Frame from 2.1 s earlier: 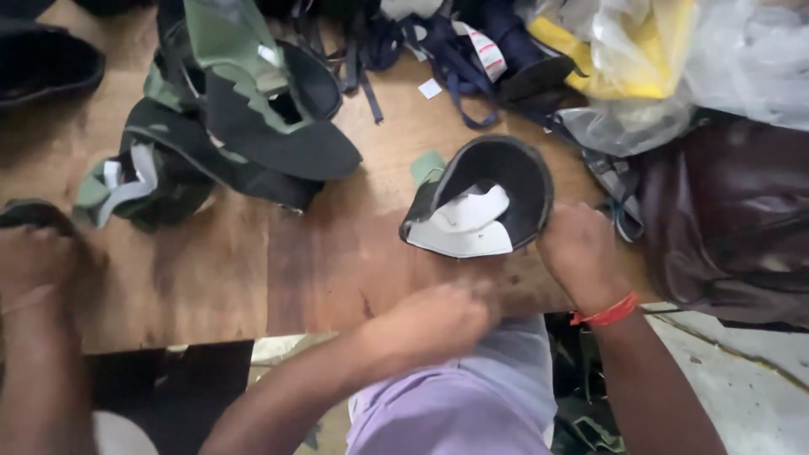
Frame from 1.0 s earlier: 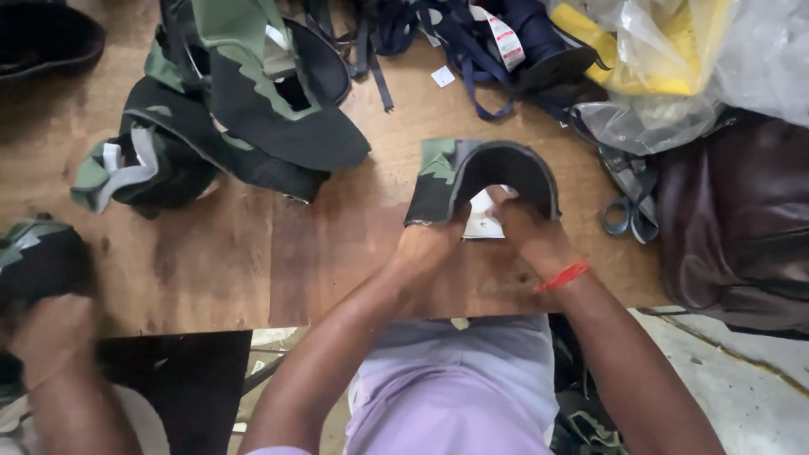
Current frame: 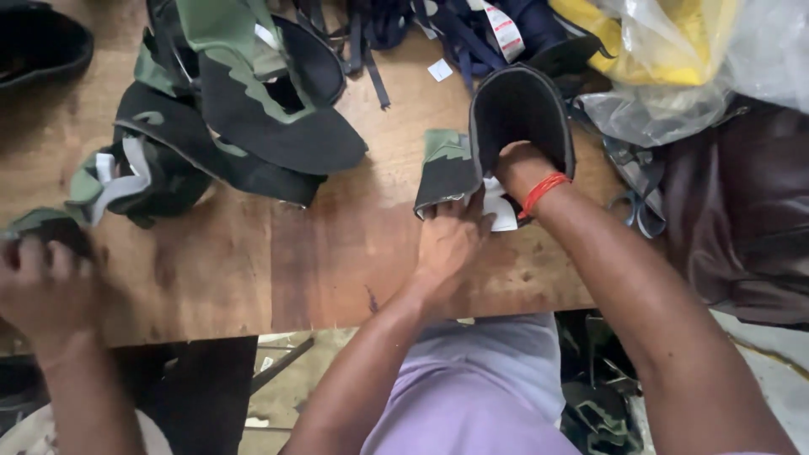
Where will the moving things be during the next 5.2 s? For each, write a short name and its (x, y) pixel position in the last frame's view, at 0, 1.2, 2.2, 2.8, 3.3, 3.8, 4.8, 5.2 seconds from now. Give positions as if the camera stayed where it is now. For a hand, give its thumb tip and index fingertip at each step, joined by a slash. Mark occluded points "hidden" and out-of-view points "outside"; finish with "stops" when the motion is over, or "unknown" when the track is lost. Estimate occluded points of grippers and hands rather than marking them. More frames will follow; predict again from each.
black and green shoe upper: (490, 154) (517, 205) (496, 166) (493, 193) (542, 161) (498, 201) (513, 204) (513, 195)
left hand: (492, 217)/(478, 182) (521, 218)/(526, 192) (470, 194)/(485, 182) (497, 223)/(500, 213) (520, 194)/(521, 184) (472, 233)/(484, 223) (456, 261)/(455, 247) (471, 264)/(451, 267)
right hand: (470, 176)/(476, 170) (518, 215)/(512, 183) (519, 237)/(507, 213) (506, 232)/(497, 210) (524, 216)/(526, 201) (518, 227)/(504, 207) (507, 261)/(509, 218) (500, 224)/(494, 200)

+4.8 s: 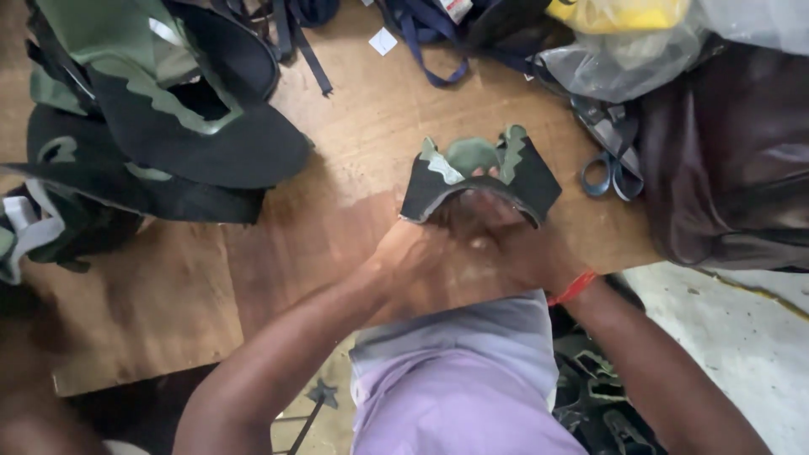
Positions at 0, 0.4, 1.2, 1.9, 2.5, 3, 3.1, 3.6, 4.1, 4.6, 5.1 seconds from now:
black and green shoe upper: (480, 179) (478, 170) (500, 157) (434, 184) (443, 163) (435, 158) (429, 167) (419, 182) (430, 215) (411, 185) (430, 184)
left hand: (432, 245)/(430, 230) (448, 246)/(428, 252) (482, 219)/(480, 211) (440, 190)/(438, 153) (450, 179)/(454, 159) (436, 196)/(439, 178) (429, 201)/(432, 184) (396, 229)/(401, 217) (398, 245)/(403, 234) (425, 238)/(432, 228) (428, 253)/(433, 240)
right hand: (479, 240)/(475, 196) (468, 203)/(458, 179) (461, 196)/(456, 172) (463, 188)/(455, 161) (473, 179)/(471, 165) (465, 185)/(464, 175) (468, 195)/(466, 185) (468, 205)/(461, 189) (459, 274)/(461, 225) (425, 254)/(426, 198) (415, 212)/(408, 192)

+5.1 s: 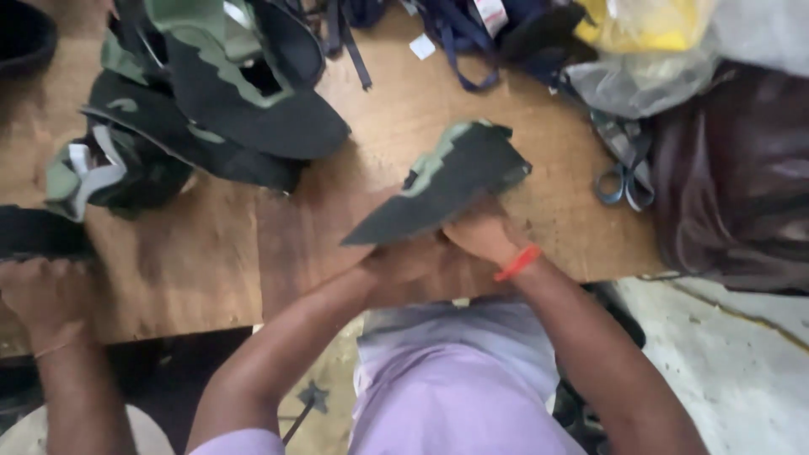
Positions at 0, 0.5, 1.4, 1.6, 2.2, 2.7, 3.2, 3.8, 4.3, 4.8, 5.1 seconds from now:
black and green shoe upper: (449, 181) (444, 180) (507, 162) (508, 165) (504, 162) (507, 169) (501, 163) (509, 168) (505, 167) (509, 174) (520, 171)
left hand: (443, 248)/(448, 237) (461, 216)/(447, 179) (463, 182)/(457, 172) (463, 179)/(457, 167) (462, 181)/(466, 172) (442, 184)/(449, 166) (439, 187)/(445, 169) (453, 203)/(459, 180) (455, 204)/(459, 188) (459, 212)/(465, 189) (448, 224)/(468, 207)
right hand: (433, 206)/(428, 187) (494, 186)/(503, 159) (480, 170)/(479, 141) (484, 165)/(486, 148) (469, 166)/(473, 141) (458, 179)/(476, 145) (475, 166)/(477, 135) (491, 168)/(488, 153) (509, 181)/(494, 159) (499, 180)/(492, 159) (499, 175)/(495, 157)

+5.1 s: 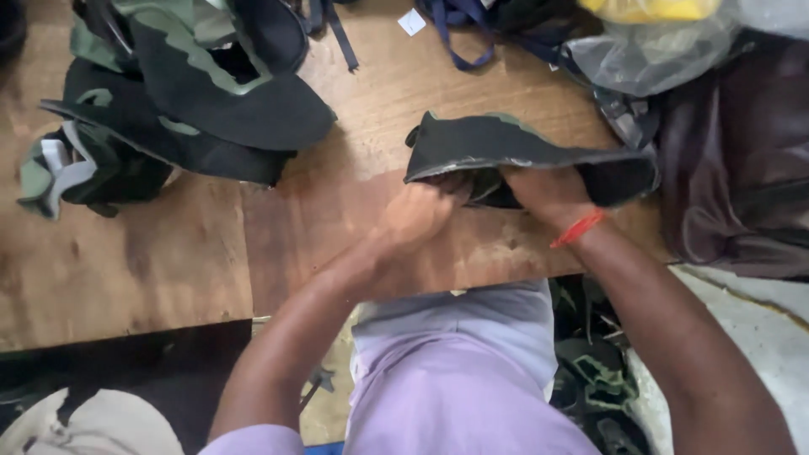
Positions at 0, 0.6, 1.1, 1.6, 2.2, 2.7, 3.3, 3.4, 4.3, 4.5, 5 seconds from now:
black and green shoe upper: (518, 152) (515, 169) (504, 176) (538, 177) (538, 166) (544, 185) hidden hidden hidden hidden hidden
black and green shoe upper: (174, 143) (174, 143) (174, 143) (174, 143) (174, 143) (174, 143) (203, 124) (222, 124) (502, 269) (496, 272) (497, 297)
left hand: (444, 206)/(464, 189) (476, 255)/(456, 221) (485, 253)/(497, 232) (486, 290)/(500, 217) (500, 281)/(496, 216) (474, 177)/(492, 120) (74, 112)/(57, 58) (147, 103)/(141, 81) (433, 170)/(426, 112) (417, 164)/(442, 116) (462, 169)/(481, 153)
right hand: (497, 155)/(493, 136) (508, 199)/(495, 165) (498, 240)/(481, 207) (519, 183)/(512, 161) (500, 191)/(488, 169) (458, 249)/(454, 230) (409, 262)/(403, 252) (409, 264)/(403, 252) (542, 245)/(562, 196) (537, 241)/(552, 194) (538, 232)/(531, 184)

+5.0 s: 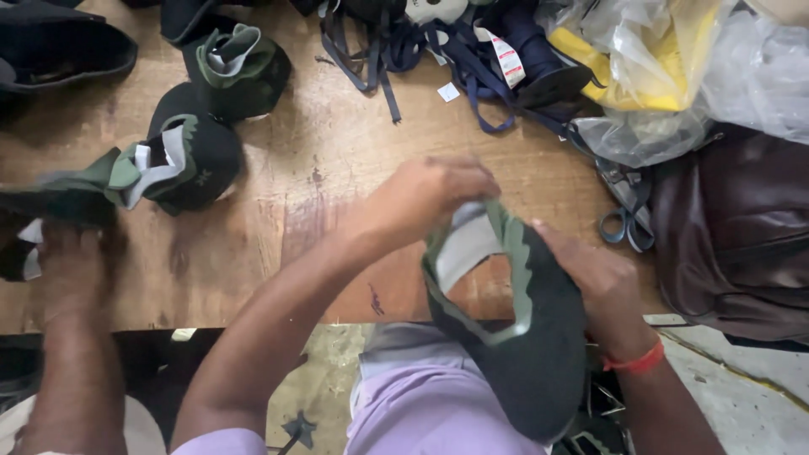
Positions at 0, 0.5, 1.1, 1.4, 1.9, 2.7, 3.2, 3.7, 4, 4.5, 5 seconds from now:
black and green shoe upper: (506, 303) (465, 205) (476, 178) (486, 193) (480, 192) (498, 170) (492, 199) (485, 212) (484, 208) (508, 202) (479, 199)
left hand: (481, 204)/(498, 192) (470, 208)/(470, 189) (456, 202)/(471, 184) (455, 235)/(464, 220) (467, 234)/(468, 217) (487, 227)/(479, 197) (489, 226)/(486, 208) (486, 219)/(488, 197) (474, 207)/(480, 188) (456, 182)/(466, 169) (445, 235)/(465, 216)
right hand: (543, 266)/(538, 222) (520, 213)/(523, 215) (496, 205)/(497, 198) (497, 219)/(501, 207) (489, 214)/(486, 204) (484, 163)/(493, 156) (474, 208)/(469, 185) (480, 216)/(477, 187) (487, 219)/(479, 194) (480, 237)/(482, 222) (488, 230)/(489, 209)

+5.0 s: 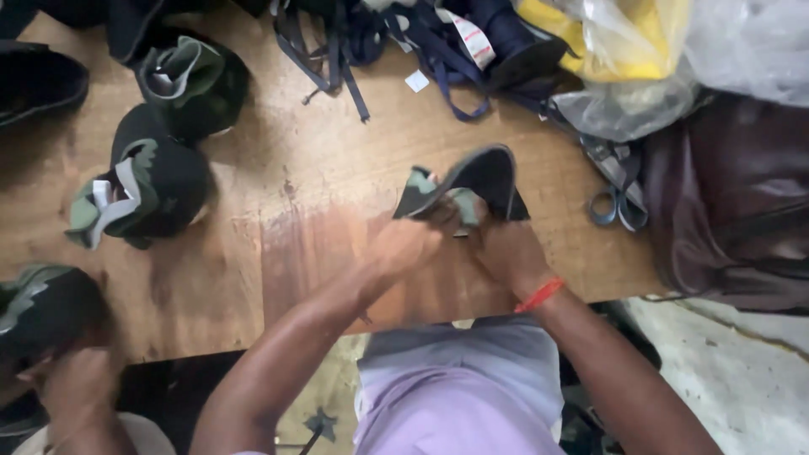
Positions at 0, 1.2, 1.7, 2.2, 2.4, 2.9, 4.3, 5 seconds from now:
black and green shoe upper: (463, 192) (458, 202) (450, 191) (461, 200) (460, 229) (459, 214) (411, 180) (412, 196)
left hand: (432, 235)/(450, 212) (430, 241)/(446, 226) (442, 203)/(444, 194) (450, 239)/(458, 220) (449, 268)/(478, 228) (436, 294)/(435, 293) (417, 194)/(421, 191) (423, 215)/(426, 192)
right hand: (475, 224)/(474, 203) (484, 225)/(467, 202) (470, 227)/(475, 228) (478, 236)/(470, 206) (476, 266)/(467, 231) (474, 231)/(476, 223) (446, 196)/(450, 189) (463, 209)/(455, 196)

